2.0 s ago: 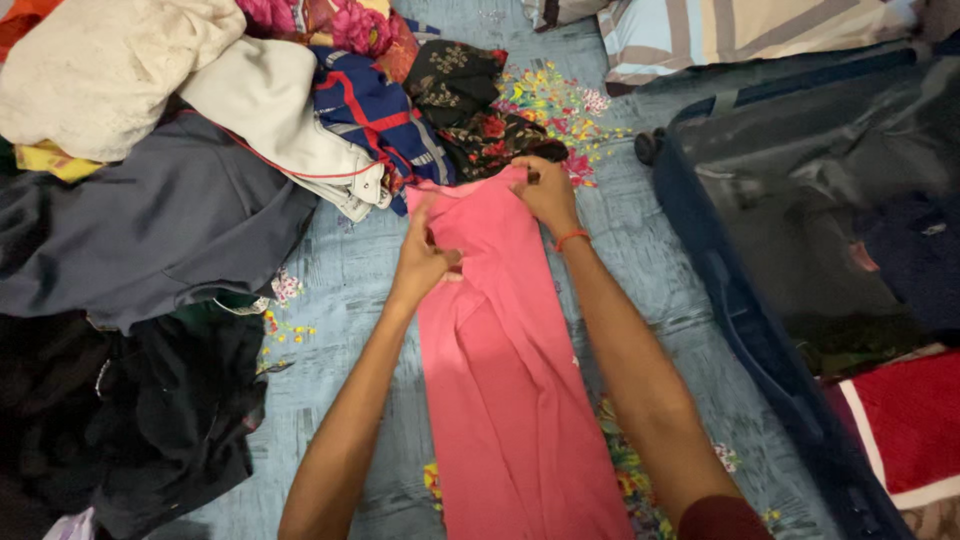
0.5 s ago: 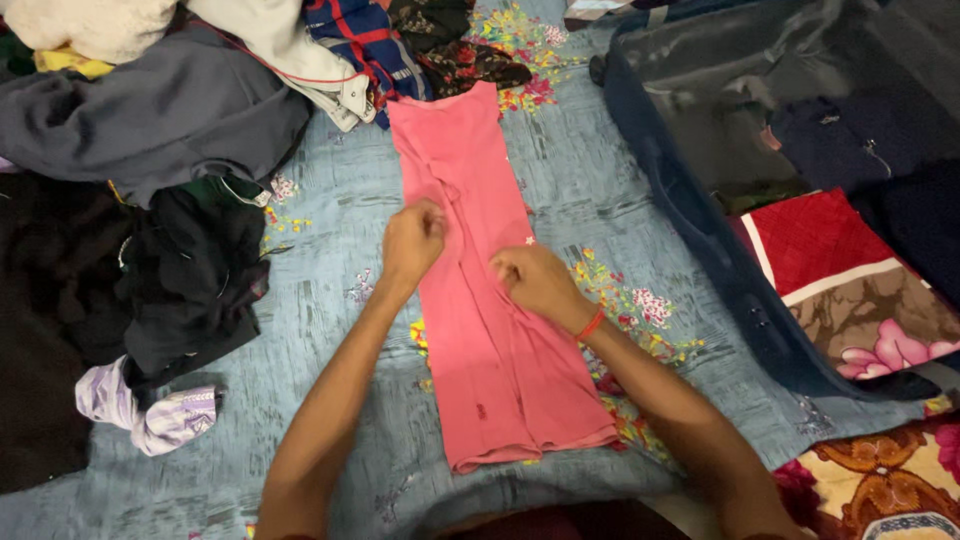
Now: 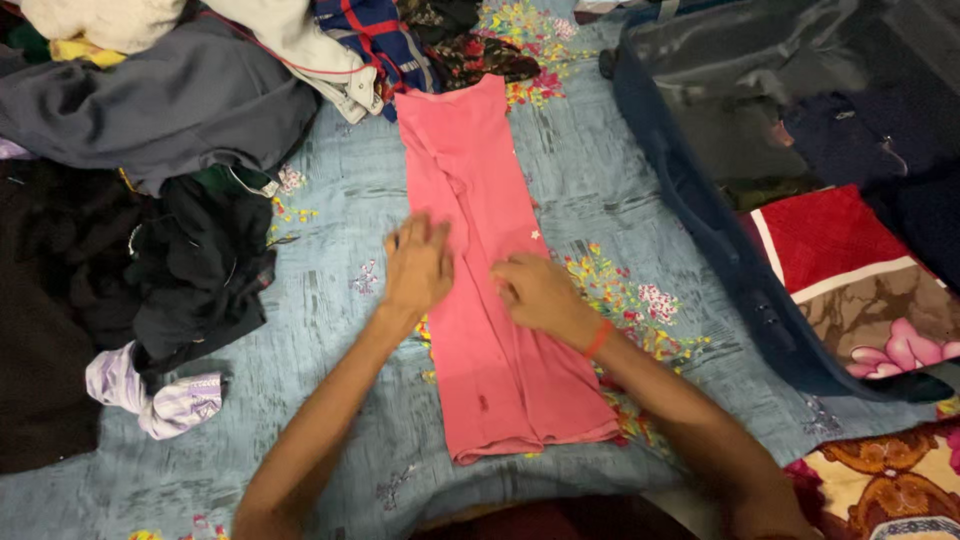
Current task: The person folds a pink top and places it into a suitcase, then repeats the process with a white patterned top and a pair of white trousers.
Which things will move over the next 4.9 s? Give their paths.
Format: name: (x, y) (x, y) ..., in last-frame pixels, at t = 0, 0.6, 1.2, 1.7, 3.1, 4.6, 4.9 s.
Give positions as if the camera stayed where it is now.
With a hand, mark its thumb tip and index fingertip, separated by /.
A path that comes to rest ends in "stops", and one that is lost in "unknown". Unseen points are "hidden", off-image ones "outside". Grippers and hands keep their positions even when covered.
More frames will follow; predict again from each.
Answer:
pink top: (492, 278) (491, 273) (493, 270) (475, 255) (460, 219) (466, 231) (466, 224)
left hand: (446, 256)/(446, 221) (528, 420)/(526, 404) (487, 465)/(510, 426) (473, 435)/(499, 419) (455, 368)/(446, 303) (411, 248)/(411, 232) (420, 275)/(428, 248)
right hand: (500, 285)/(496, 278) (521, 381)/(518, 375) (599, 433)/(575, 428) (565, 394)/(556, 386) (569, 342)/(517, 297) (534, 245)/(526, 212) (528, 257)/(509, 234)

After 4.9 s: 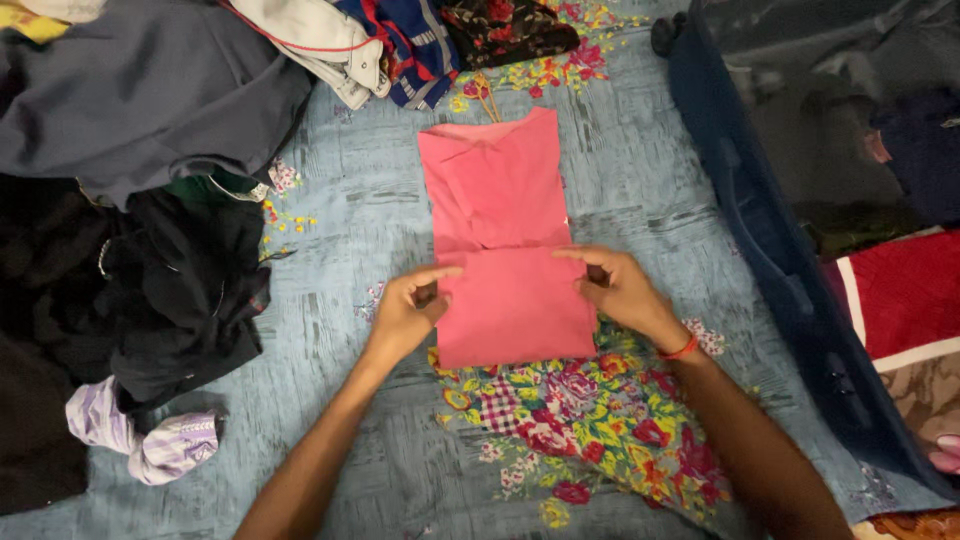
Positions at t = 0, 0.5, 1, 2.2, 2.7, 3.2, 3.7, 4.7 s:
pink top: (504, 245) (507, 240) (510, 254) (514, 256) (521, 257) (522, 251) (594, 285) (682, 309)
left hand: (450, 301)/(459, 270) (454, 308)/(449, 259) (471, 370)/(474, 303) (446, 207)/(441, 210) (528, 270)/(510, 212) (530, 265)/(501, 215) (554, 250)/(576, 231) (597, 263)/(631, 251)
right hand: (576, 287)/(554, 258) (594, 285)/(578, 241) (599, 360)/(559, 307) (576, 207)/(577, 216) (565, 226)/(579, 176) (563, 215)/(564, 187) (570, 233)/(556, 176) (773, 294)/(793, 243)

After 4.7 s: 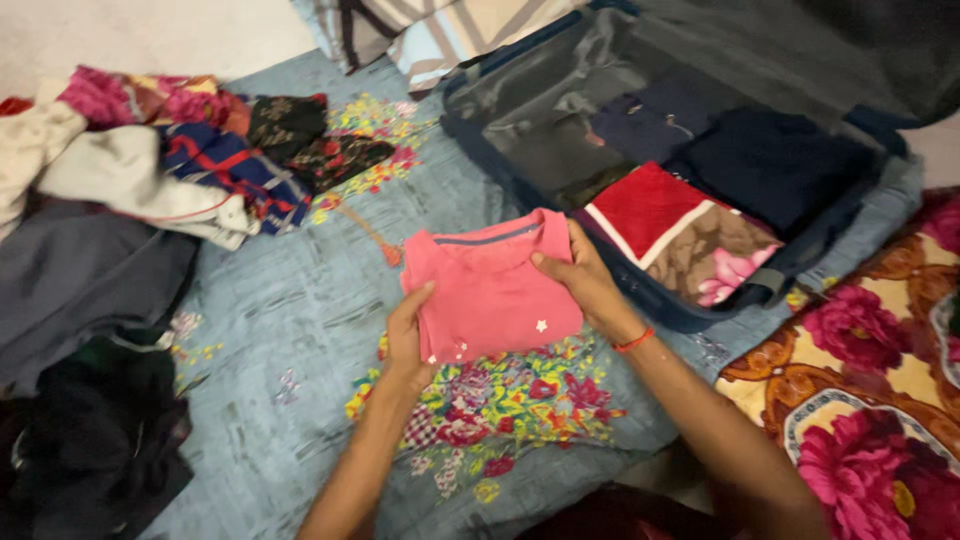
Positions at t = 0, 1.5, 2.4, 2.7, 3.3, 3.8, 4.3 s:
pink top: (492, 293) (512, 117) (521, 121) (525, 103) (525, 100) (524, 125) (526, 103)
left hand: (418, 286)/(444, 270) (501, 139)/(487, 135) (494, 164)/(484, 156) (482, 121)/(479, 99) (486, 127)/(487, 95) (489, 160)/(488, 147) (489, 125)/(473, 100)
right hand: (534, 256)/(535, 220) (533, 106)/(519, 89) (545, 101)/(521, 77) (561, 88)/(538, 55) (565, 93)/(539, 60) (545, 108)/(536, 102) (561, 92)/(544, 65)

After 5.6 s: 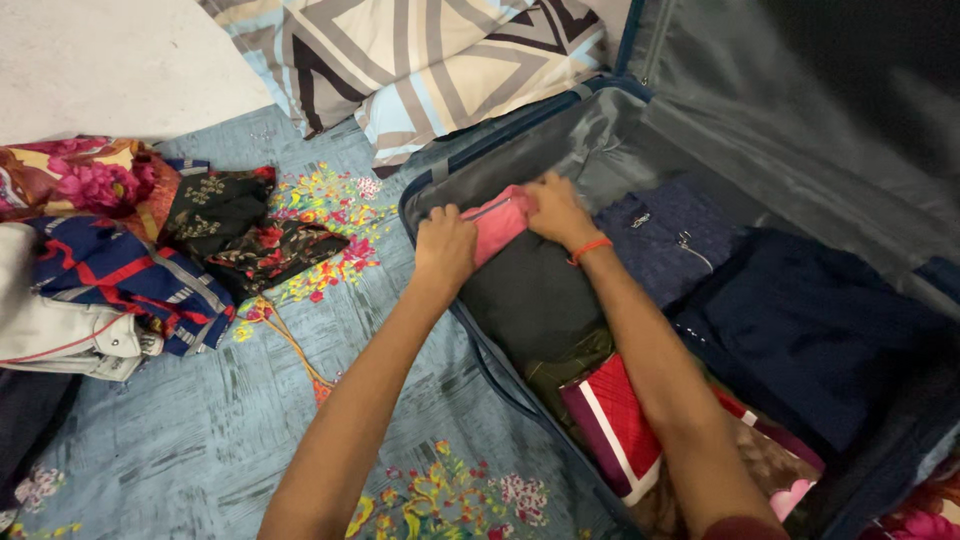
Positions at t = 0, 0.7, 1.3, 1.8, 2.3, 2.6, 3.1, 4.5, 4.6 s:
pink top: (495, 225) (487, 250) (507, 253) stops
white patterned long-sleeve top: hidden outside outside outside outside outside outside (70, 429) (137, 438)
left hand: (462, 245)/(459, 238) (474, 235)/(468, 243) (410, 322)/(389, 269) (167, 392)/(139, 369) (147, 361)/(80, 329) (123, 363)/(65, 343) (136, 359)/(107, 353) (176, 442)/(185, 427) (203, 465)/(206, 447)
right hand: (525, 212)/(513, 198) (502, 253)/(489, 219) (401, 276)/(383, 250) (212, 414)/(167, 375) (176, 383)/(123, 333) (176, 383)/(112, 334) (170, 357)/(143, 318) (218, 358)/(206, 337) (287, 375)/(270, 353)

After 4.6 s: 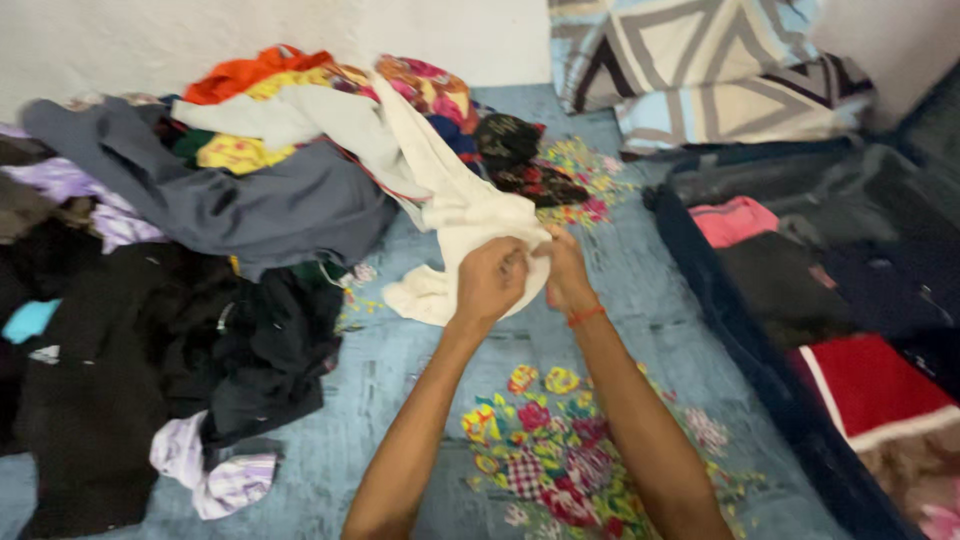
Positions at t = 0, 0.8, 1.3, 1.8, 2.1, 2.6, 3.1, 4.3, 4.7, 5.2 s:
white patterned long-sleeve top: (468, 233) (521, 277) (538, 315) (530, 317) (564, 306) (564, 331) (554, 305) (588, 317) (592, 386) (596, 394)
left hand: (517, 257)/(522, 247) (548, 348)/(546, 338) (478, 320)/(462, 288) (468, 303)/(463, 301) (455, 286)/(446, 281) (524, 375)/(537, 363) (458, 325)/(464, 279) (519, 347)/(522, 322) (503, 343)/(522, 303) (452, 298)/(451, 270)
right hand: (538, 247)/(531, 228) (564, 308)/(569, 294) (643, 339)/(641, 336) (566, 302)/(575, 296) (723, 309)/(721, 318) (532, 301)/(508, 275) (643, 229)/(649, 220) (624, 308)/(625, 289) (648, 380)/(620, 356) (700, 307)/(715, 290)

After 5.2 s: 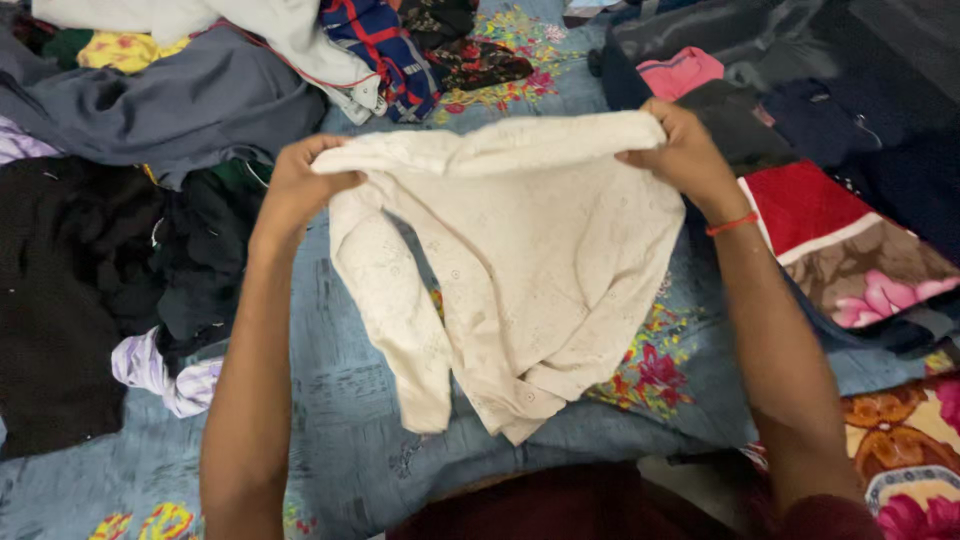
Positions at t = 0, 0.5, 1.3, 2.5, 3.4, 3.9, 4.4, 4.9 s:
white patterned long-sleeve top: (518, 255) (505, 262) (454, 210) (453, 211) (461, 226) (454, 222) (461, 217) (466, 249)
left hand: (362, 176)/(357, 147) (321, 162)/(323, 162) (330, 173)/(324, 135) (404, 285)/(400, 256) (323, 331)/(330, 316) (434, 382)/(449, 337) (397, 376)/(409, 360) (442, 309)/(432, 277)
right hand: (616, 158)/(629, 138) (591, 146)/(590, 131) (534, 160)/(543, 127) (569, 179)/(566, 147) (670, 267)/(659, 251) (606, 320)/(571, 297) (638, 314)/(620, 304) (628, 270)/(629, 244)

